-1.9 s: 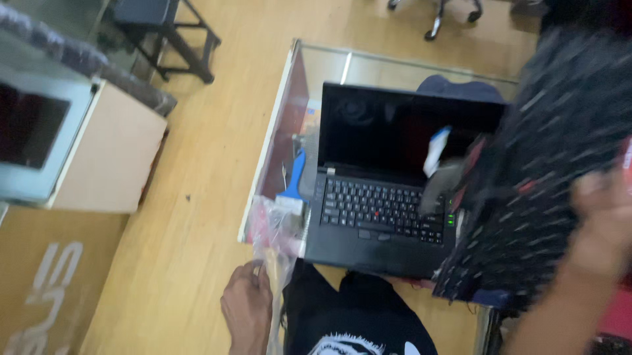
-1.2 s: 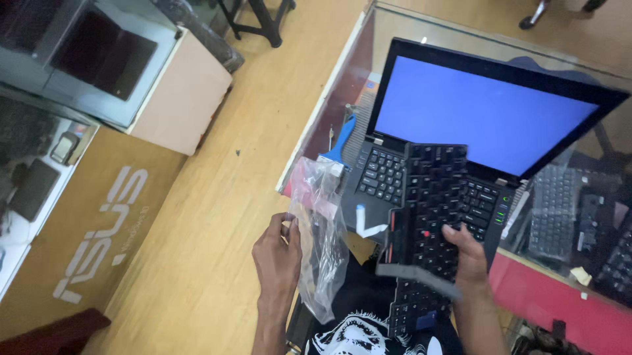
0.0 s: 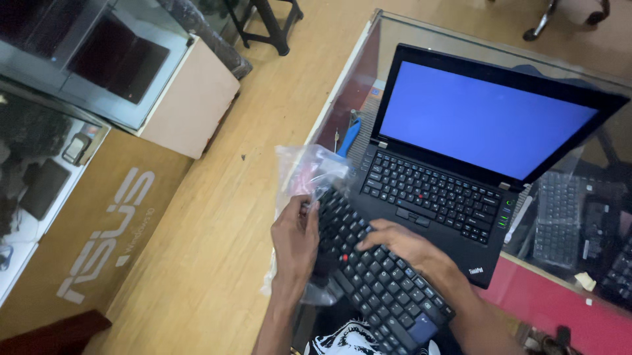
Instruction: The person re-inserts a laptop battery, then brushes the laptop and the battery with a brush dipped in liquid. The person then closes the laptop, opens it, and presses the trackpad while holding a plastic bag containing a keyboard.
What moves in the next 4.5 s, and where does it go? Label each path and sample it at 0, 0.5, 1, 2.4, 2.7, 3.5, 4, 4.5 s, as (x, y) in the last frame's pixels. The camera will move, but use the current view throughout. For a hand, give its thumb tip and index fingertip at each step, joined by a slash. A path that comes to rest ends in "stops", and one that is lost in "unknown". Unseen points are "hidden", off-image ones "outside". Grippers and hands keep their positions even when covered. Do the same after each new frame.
black laptop keyboard with red pointing stick: (370, 264) (368, 227) (372, 210) (343, 209) (334, 212) (310, 245) (317, 244) (341, 247)
clear plastic bag: (308, 202) (345, 179) (366, 173) (347, 188) (332, 206) (308, 243) (314, 244) (343, 244)
left hand: (314, 209)/(314, 206) (318, 236)/(317, 221) (327, 257)/(330, 257) (324, 293)/(319, 292) (354, 312)/(345, 315) (269, 244)/(279, 227) (300, 260)/(292, 242) (323, 263)/(327, 239)
right hand: (356, 260)/(354, 249) (371, 215)/(370, 205) (378, 211)/(376, 202) (351, 210)/(350, 200) (336, 207)/(334, 204) (327, 230)/(315, 226) (352, 209)/(341, 211) (349, 202)/(350, 203)

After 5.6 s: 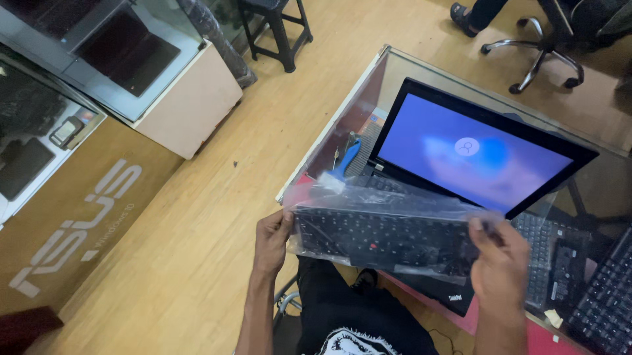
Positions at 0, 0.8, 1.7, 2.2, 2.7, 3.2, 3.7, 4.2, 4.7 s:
black laptop keyboard with red pointing stick: (383, 241) (438, 244) (421, 252) (439, 260) (440, 265) (391, 262) (425, 281) (429, 297) (443, 292)
clear plastic bag: (387, 231) (448, 237) (432, 245) (445, 256) (446, 262) (395, 255) (421, 273) (435, 290) (454, 296)
left hand: (292, 217)/(305, 227) (342, 246)/(347, 234) (337, 224)/(342, 223) (345, 229)/(342, 227) (333, 221)/(325, 226) (328, 209)/(322, 214) (352, 241)/(359, 211) (365, 259)/(370, 245) (376, 245)/(379, 244)
right hand: (474, 229)/(475, 221) (576, 247)/(558, 261) (551, 276)/(542, 268) (560, 283)/(569, 281) (606, 343)/(562, 269) (451, 297)/(447, 268) (503, 290)/(506, 279) (550, 314)/(524, 305) (582, 316)/(565, 305)

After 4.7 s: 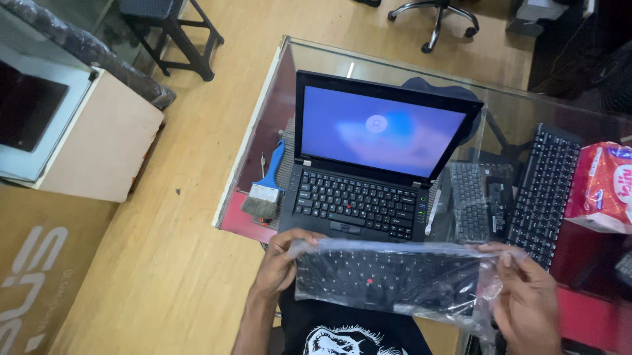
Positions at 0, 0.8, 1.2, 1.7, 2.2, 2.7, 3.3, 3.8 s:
black laptop keyboard with red pointing stick: (383, 278) (370, 299) (376, 276) (378, 252) (375, 242) (374, 241) (378, 257) (373, 262)
clear plastic bag: (393, 279) (377, 293) (381, 270) (382, 255) (375, 242) (374, 241) (378, 257) (374, 255)
left hand: (311, 251)/(314, 249) (305, 272)/(290, 266) (304, 256)/(291, 249) (309, 229)/(299, 226) (301, 228)/(290, 229) (296, 235)/(286, 237) (304, 243)/(298, 245) (294, 252)/(292, 252)
right hand: (502, 262)/(487, 255) (472, 283)/(478, 308) (468, 264)/(468, 233) (460, 267)/(483, 226) (429, 252)/(434, 245) (437, 251)/(442, 235) (453, 257)/(467, 232) (447, 275)/(449, 263)

